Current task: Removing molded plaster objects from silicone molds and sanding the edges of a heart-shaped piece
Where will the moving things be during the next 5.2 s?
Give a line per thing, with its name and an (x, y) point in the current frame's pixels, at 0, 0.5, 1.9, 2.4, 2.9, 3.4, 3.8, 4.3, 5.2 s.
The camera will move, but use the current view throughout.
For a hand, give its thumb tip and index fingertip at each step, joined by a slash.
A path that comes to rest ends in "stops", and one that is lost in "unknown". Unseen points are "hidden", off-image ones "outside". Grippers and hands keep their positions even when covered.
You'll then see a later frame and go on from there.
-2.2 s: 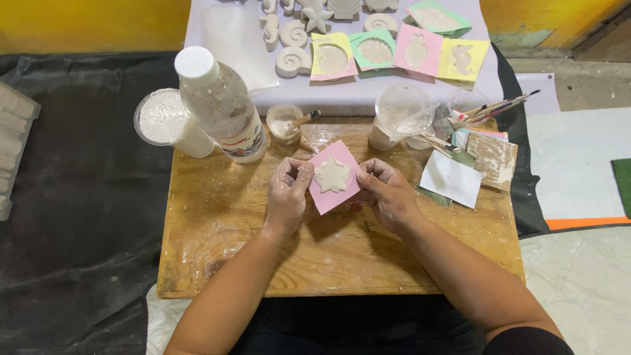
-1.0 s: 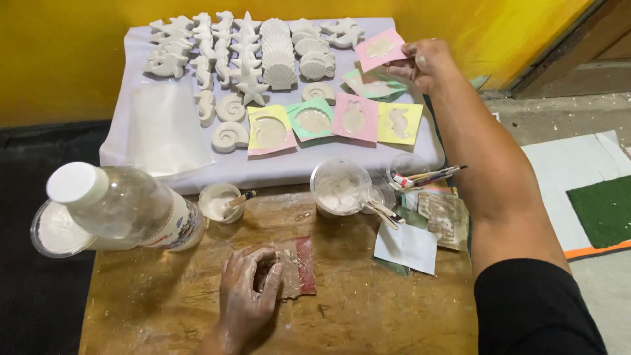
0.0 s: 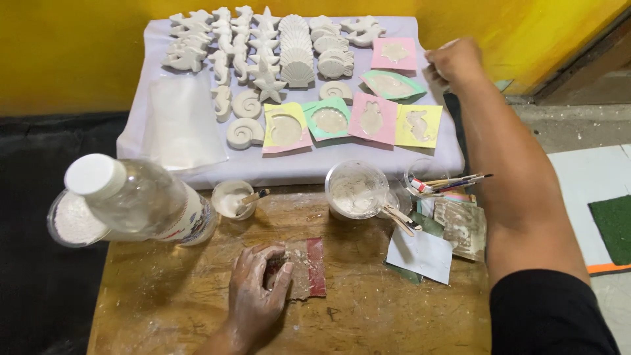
plaster spiral shell: (245, 133) (245, 133) (236, 142) (230, 102) (304, 255) (280, 265) (248, 254) (241, 249) (249, 236)
red and brown cardboard piece: (305, 268) (305, 268) (305, 268) (305, 268) (305, 268) (297, 271) (291, 273) (292, 243) (297, 214)
left hand: (287, 266)/(283, 254) (274, 268)/(275, 257) (273, 266)/(268, 264) (254, 277)/(258, 261) (291, 341)/(277, 252) (297, 314)/(271, 252) (234, 293)/(234, 231) (192, 275)/(236, 236) (205, 255)/(239, 231)
right hand: (425, 55)/(430, 61) (358, 64)/(347, 55) (228, 154)/(240, 114) (209, 88)/(224, 89) (336, 236)/(312, 236) (310, 263)/(294, 257) (298, 306)/(315, 271) (307, 278)/(315, 230) (303, 242)/(307, 245)

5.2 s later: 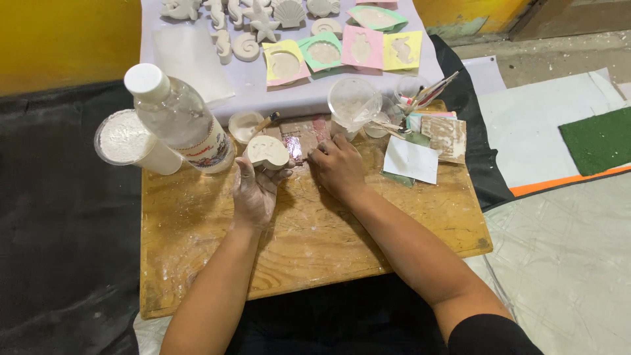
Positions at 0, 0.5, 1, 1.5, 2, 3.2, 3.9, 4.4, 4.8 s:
plaster spiral shell: (267, 152) (269, 150) (278, 153) (291, 158) (291, 158) (290, 162) (288, 159) (279, 143) (285, 153)
white paper square: (411, 160) (411, 160) (411, 160) (410, 156) (440, 130) (427, 139) (421, 143) stops
green and black sandpaper: (399, 178) (399, 178) (399, 178) (399, 178) (399, 178) (391, 168) (354, 176) (331, 152) (328, 142)
left hand: (236, 160)/(260, 143) (235, 155)/(265, 141) (243, 152)/(279, 142) (261, 157)/(290, 144) (263, 157)/(292, 145) (258, 159)/(289, 150) (260, 160)/(285, 147) (244, 144)/(280, 128) (259, 157)/(283, 136)
right hand: (313, 157)/(317, 159) (316, 166)/(326, 170) (345, 177)/(351, 169) (398, 167)/(411, 142) (453, 123)/(457, 116) (402, 170)/(425, 143) (361, 176)/(336, 145) (352, 140)/(314, 142) (340, 159)/(323, 124)

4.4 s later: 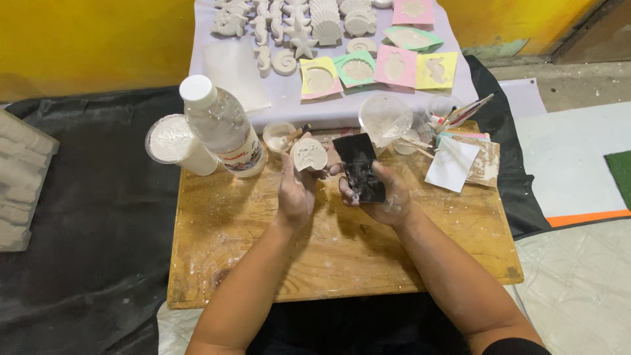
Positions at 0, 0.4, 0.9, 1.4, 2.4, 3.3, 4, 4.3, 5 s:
plaster spiral shell: (309, 155) (313, 164) (314, 170) (314, 172) (314, 177) (316, 185) (317, 172) (310, 172) (308, 171)
green and black sandpaper: (359, 168) (356, 157) (331, 172) (323, 180) (333, 169) (333, 169) (344, 166) (357, 173) (350, 183)
left hand: (276, 154)/(310, 140) (288, 167)/(312, 148) (309, 164)/(338, 150) (314, 175)/(334, 156) (303, 168)/(337, 152) (309, 171)/(331, 158) (301, 163)/(322, 147) (292, 160)/(315, 147) (291, 159)/(314, 148)
right hand: (380, 157)/(343, 156) (367, 174)/(352, 139) (328, 203)/(332, 157) (319, 214)/(315, 173) (326, 194)/(329, 158) (327, 192)/(328, 157) (340, 190)/(350, 146) (376, 159)/(335, 162) (358, 174)/(358, 178)

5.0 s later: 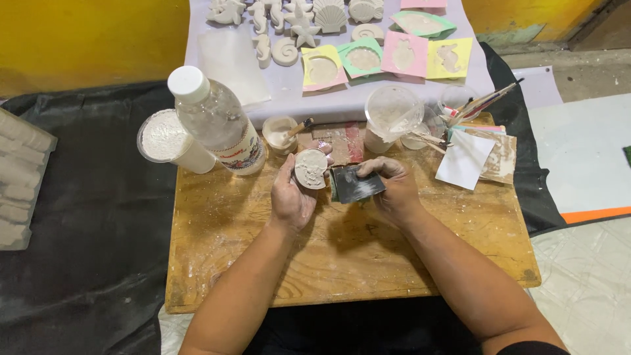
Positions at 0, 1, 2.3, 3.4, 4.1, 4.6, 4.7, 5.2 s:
green and black sandpaper: (356, 182) (353, 177) (358, 170) (348, 173) (345, 176) (346, 173) (351, 168) (351, 172)
left hand: (291, 156)/(317, 143) (335, 173)/(314, 149) (292, 154)/(331, 155) (296, 155)/(327, 162) (298, 156)/(329, 165) (301, 158)/(329, 166) stops
right hand: (364, 171)/(364, 175) (345, 174)/(351, 164) (348, 173)/(356, 176) (339, 183)/(348, 181) (334, 188)/(342, 184) (341, 185)/(349, 182) (339, 180)/(349, 182) (339, 178)/(347, 175)

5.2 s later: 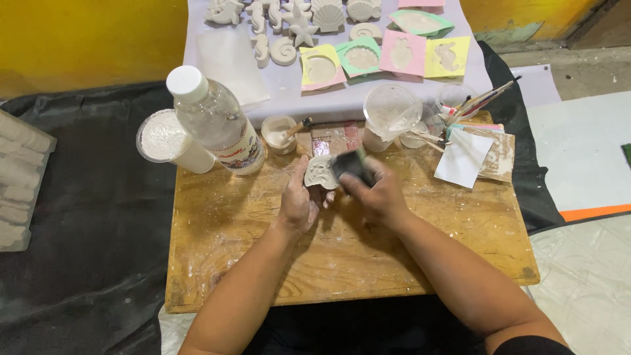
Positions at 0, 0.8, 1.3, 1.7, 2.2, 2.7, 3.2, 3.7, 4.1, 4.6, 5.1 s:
plaster spiral shell: (320, 172) (321, 171) (321, 171) (318, 171) (325, 173) (331, 175) (331, 180) (327, 183) (335, 181) (337, 178) (335, 185)
green and black sandpaper: (352, 170) (351, 169) (352, 164) (346, 173) (355, 164) (359, 162) (351, 169) (345, 175) (356, 167) (361, 159) (352, 170)
left hand: (305, 156)/(332, 165) (306, 157)/(331, 165) (304, 157)/(329, 166) (305, 160)/(330, 166) (312, 163)/(333, 161) (318, 168)/(336, 163) (328, 174)/(347, 159) (331, 176)/(348, 184) (332, 173)/(349, 168) (330, 174)/(350, 167) (339, 188)/(336, 166)
right hand: (339, 177)/(347, 173) (342, 180)/(351, 172) (341, 175)/(350, 175) (335, 183)/(344, 179) (343, 171)/(352, 173) (346, 168)/(354, 171) (340, 173)/(348, 174) (333, 178)/(341, 181) (335, 176)/(343, 177) (347, 165)/(353, 170) (337, 176)/(346, 179)

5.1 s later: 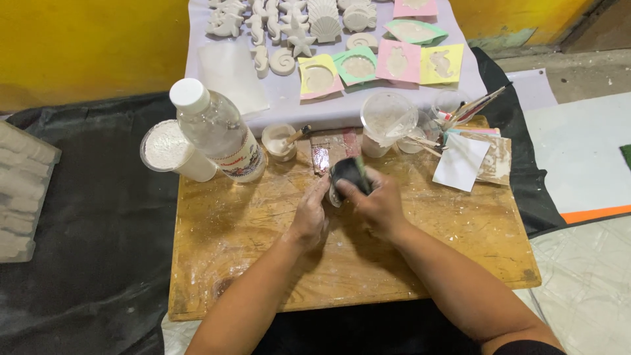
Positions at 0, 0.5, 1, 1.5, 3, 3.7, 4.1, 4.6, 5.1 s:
green and black sandpaper: (350, 177) (348, 180) (363, 165) (352, 176) (344, 182) (349, 177) (363, 163) (346, 180) (360, 166)
left hand: (338, 195)/(334, 173) (334, 184)/(346, 169) (336, 187)/(348, 169) (336, 186)/(345, 167) (332, 176)/(344, 164) (333, 179)/(343, 163) (334, 182)/(344, 166) (332, 182)/(343, 170) (329, 186)/(343, 170)
right hand: (336, 183)/(345, 186) (334, 184)/(340, 187) (352, 167)/(356, 173) (336, 179)/(343, 181) (335, 183)/(344, 187) (339, 178)/(345, 183) (349, 162)/(354, 171) (333, 183)/(342, 190) (345, 168)/(349, 179)

